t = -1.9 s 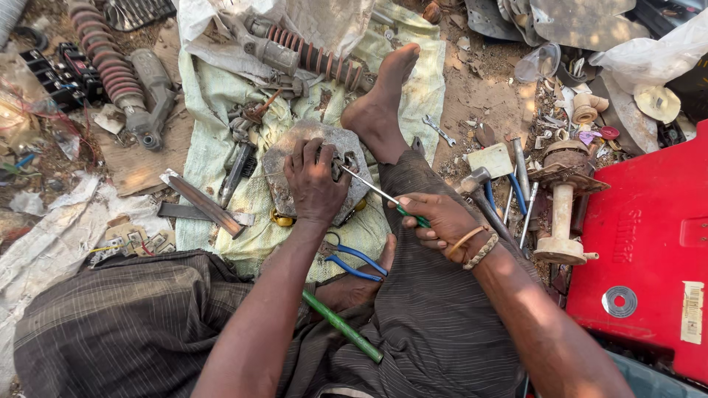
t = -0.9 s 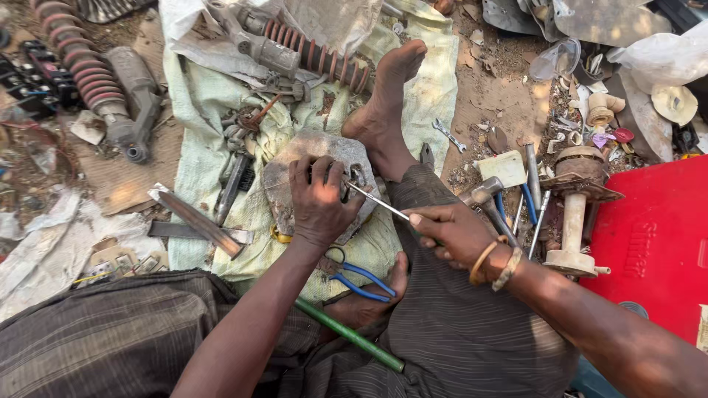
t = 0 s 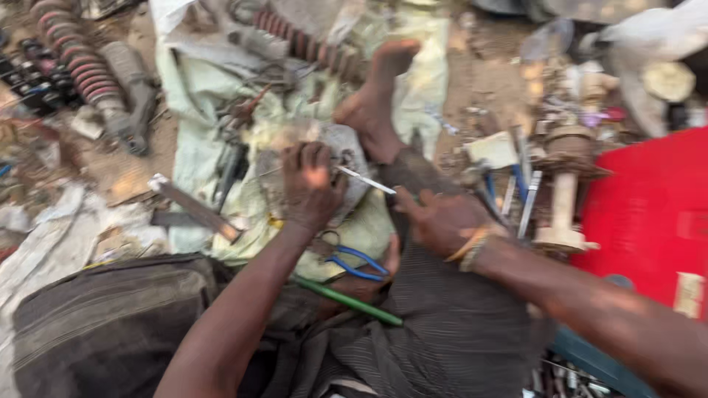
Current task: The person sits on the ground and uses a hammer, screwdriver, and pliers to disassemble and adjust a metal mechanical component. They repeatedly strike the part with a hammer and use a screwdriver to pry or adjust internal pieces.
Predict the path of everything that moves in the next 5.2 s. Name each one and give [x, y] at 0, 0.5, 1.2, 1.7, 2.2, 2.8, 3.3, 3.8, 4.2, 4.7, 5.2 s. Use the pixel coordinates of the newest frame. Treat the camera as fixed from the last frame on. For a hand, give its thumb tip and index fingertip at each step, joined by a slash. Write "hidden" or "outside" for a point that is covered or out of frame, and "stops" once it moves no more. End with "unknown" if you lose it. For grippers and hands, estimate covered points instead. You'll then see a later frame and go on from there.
green-handled screwdriver: [383, 188] [374, 218] [376, 207] [376, 213] [330, 286] [336, 257] [343, 233] stops
rusty flat chisel bar: [195, 208] [195, 208] [195, 208] [195, 208] [195, 208] [206, 212] [272, 210] [326, 214] [320, 189] [332, 182] [322, 173]
left hand: [347, 184]/[331, 158] [358, 181]/[333, 148] [350, 176]/[331, 148] [351, 190]/[331, 144] [250, 166]/[241, 164] [239, 215]/[206, 213] [277, 213]/[271, 192] [302, 228]/[295, 207] [277, 178]/[279, 172] [295, 160]/[292, 154] [293, 146]/[284, 143]
right hand: [410, 235]/[397, 201] [385, 238]/[386, 223] [397, 220]/[388, 226] [384, 229]/[383, 209] [355, 316]/[348, 292] [340, 296]/[345, 280] [351, 300]/[348, 284] [332, 296]/[338, 285] [328, 295]/[339, 287] [327, 290]/[340, 285] [341, 287]/[346, 284]

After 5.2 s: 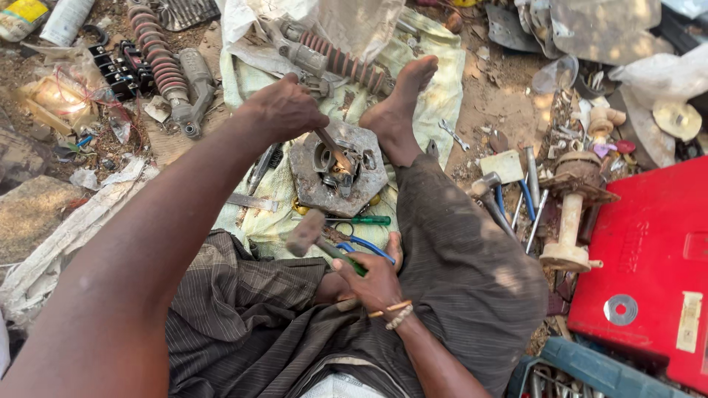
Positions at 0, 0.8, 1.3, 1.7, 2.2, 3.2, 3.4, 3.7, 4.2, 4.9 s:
green-handled hammer: [332, 251] [385, 207] [364, 203] [405, 207] [392, 197] [415, 196] [414, 190] [381, 182] [395, 194] [378, 207]
rusty flat chisel bar: [330, 144] [327, 145] [322, 144] [338, 131] [340, 124] [336, 117] [332, 119] [332, 117] [309, 125] [313, 129]
left hand: [308, 127]/[300, 123] [308, 132]/[301, 131] [307, 132]/[300, 131] [303, 111]/[296, 115] [311, 111]/[298, 113] [313, 104]/[307, 106] [312, 111]/[308, 110] [311, 101]/[307, 105] [295, 124]/[295, 125] [310, 117]/[306, 117]
right hand: [340, 261]/[345, 262] [383, 220]/[368, 241] [371, 213]/[366, 238] [411, 209]/[391, 233] [395, 206]/[379, 231] [417, 207]/[395, 229] [422, 205]/[397, 227] [386, 188]/[373, 218] [400, 203]/[383, 230] [384, 215]/[373, 245]

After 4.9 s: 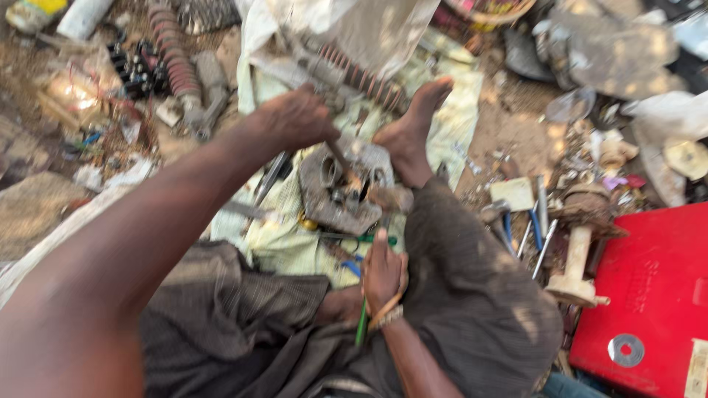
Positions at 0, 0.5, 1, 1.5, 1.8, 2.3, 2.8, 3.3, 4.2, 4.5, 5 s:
green-handled screwdriver: [356, 238] [356, 238] [343, 240] [402, 273] [404, 266] [403, 265] [404, 274] [395, 283] [395, 309] [398, 263] [396, 263]
green-handled hammer: [383, 227] [310, 292] [332, 304] stops
rusty flat chisel bar: [337, 156] [232, 191] [230, 196] [217, 214] stops
left hand: [323, 133]/[320, 133] [213, 205]/[204, 200] [237, 210]/[243, 201] [307, 235]/[294, 212] [286, 231]/[284, 228] [273, 219]/[265, 215] [261, 240]/[254, 238] [258, 247]/[257, 243] [290, 235]/[292, 224] [68, 286]/[73, 296] [192, 270]/[161, 223]
right hand: [388, 235]/[374, 263] [293, 277]/[304, 309] [365, 241]/[374, 227] [412, 290]/[398, 289] [409, 280]/[396, 282] [406, 279]/[394, 280] [403, 290]/[390, 281] [386, 305]/[384, 291] [387, 297]/[385, 287] [396, 279]/[394, 269] [409, 282]/[415, 265]

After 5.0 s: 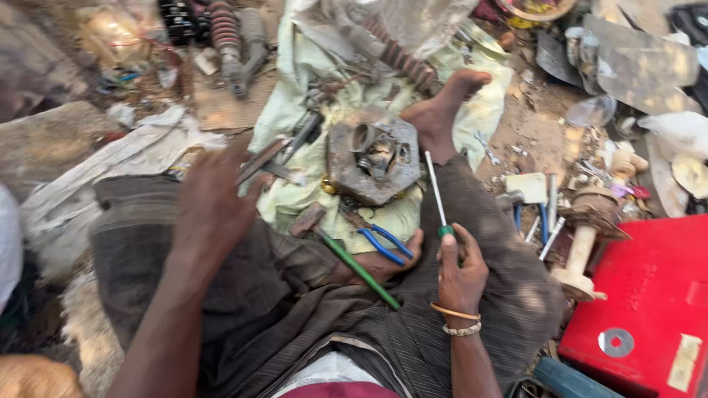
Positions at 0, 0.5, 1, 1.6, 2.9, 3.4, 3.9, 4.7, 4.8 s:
green-handled screwdriver: [440, 210] [440, 180] [432, 161] [433, 153] [451, 138] [453, 132] [448, 126] [447, 127] [441, 133]
small metal carburetor body: [374, 148] [399, 144] [393, 138] [396, 141] [404, 143] [402, 140] [397, 138] stops
left hand: [265, 181]/[249, 134] [416, 154]/[397, 106] [411, 146]/[389, 108] [411, 149]/[389, 112] [413, 161]/[401, 107] [406, 161]/[398, 106] [402, 158]/[394, 103] [403, 141]/[396, 124] [404, 139]/[395, 125]
right hand: [446, 239]/[451, 228] [448, 192]/[457, 186] [441, 179]/[449, 166] [445, 157]/[443, 171] [462, 143]/[475, 128] [459, 134]/[477, 130] [456, 129]/[467, 109] [422, 125]/[438, 113] [420, 126]/[438, 112]

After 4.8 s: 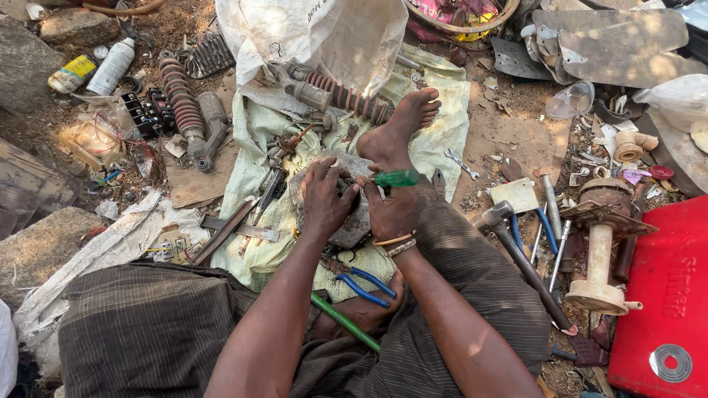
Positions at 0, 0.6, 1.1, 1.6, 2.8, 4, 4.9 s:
green-handled screwdriver: [384, 179] [387, 177] [389, 170] [393, 175] [436, 169] [474, 151] [376, 249]
small metal carburetor body: [346, 190] [344, 187] [344, 187] [344, 186] [346, 192] [364, 168] [335, 191]
left hand: [358, 188]/[346, 176] [354, 188]/[345, 175] [352, 188]/[346, 177] [350, 185]/[345, 178] [345, 184]/[338, 180] [72, 323]/[57, 320] [345, 208]/[324, 174]
right hand: [361, 177]/[374, 160] [357, 180]/[370, 164] [361, 177]/[380, 148] [366, 171]/[374, 161] [410, 156]/[413, 152] [482, 135]/[473, 131] [366, 271]/[379, 247]

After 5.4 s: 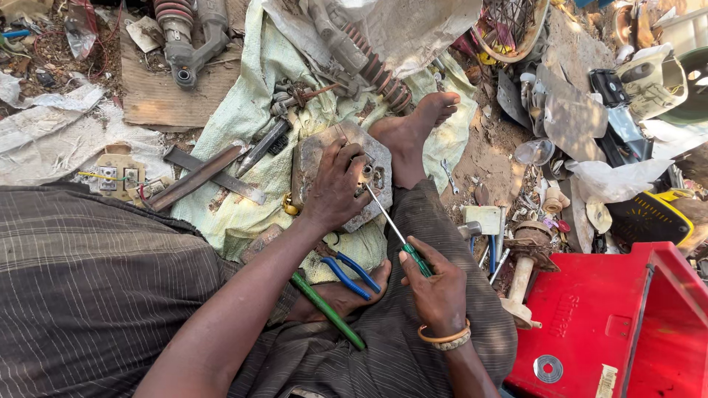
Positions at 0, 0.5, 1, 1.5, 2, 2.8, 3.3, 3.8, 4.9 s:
green-handled screwdriver: [399, 234] [397, 227] [402, 220] [397, 208] [407, 214] [415, 207] [418, 197] [425, 200] [427, 194]
left hand: [372, 195]/[361, 157] [375, 194]/[361, 160] [372, 193]/[362, 155] [370, 191]/[356, 151] [370, 202]/[360, 143] [374, 205]/[363, 140] [370, 201]/[360, 137] [369, 199]/[358, 135] [365, 188]/[349, 171]
right hand: [402, 257]/[411, 239] [404, 252]/[410, 233] [420, 224]/[406, 234] [408, 225]/[411, 213] [413, 226]/[404, 221] [440, 222]/[450, 229] [395, 186]/[408, 180] [403, 192]/[433, 176] [398, 189]/[418, 178]

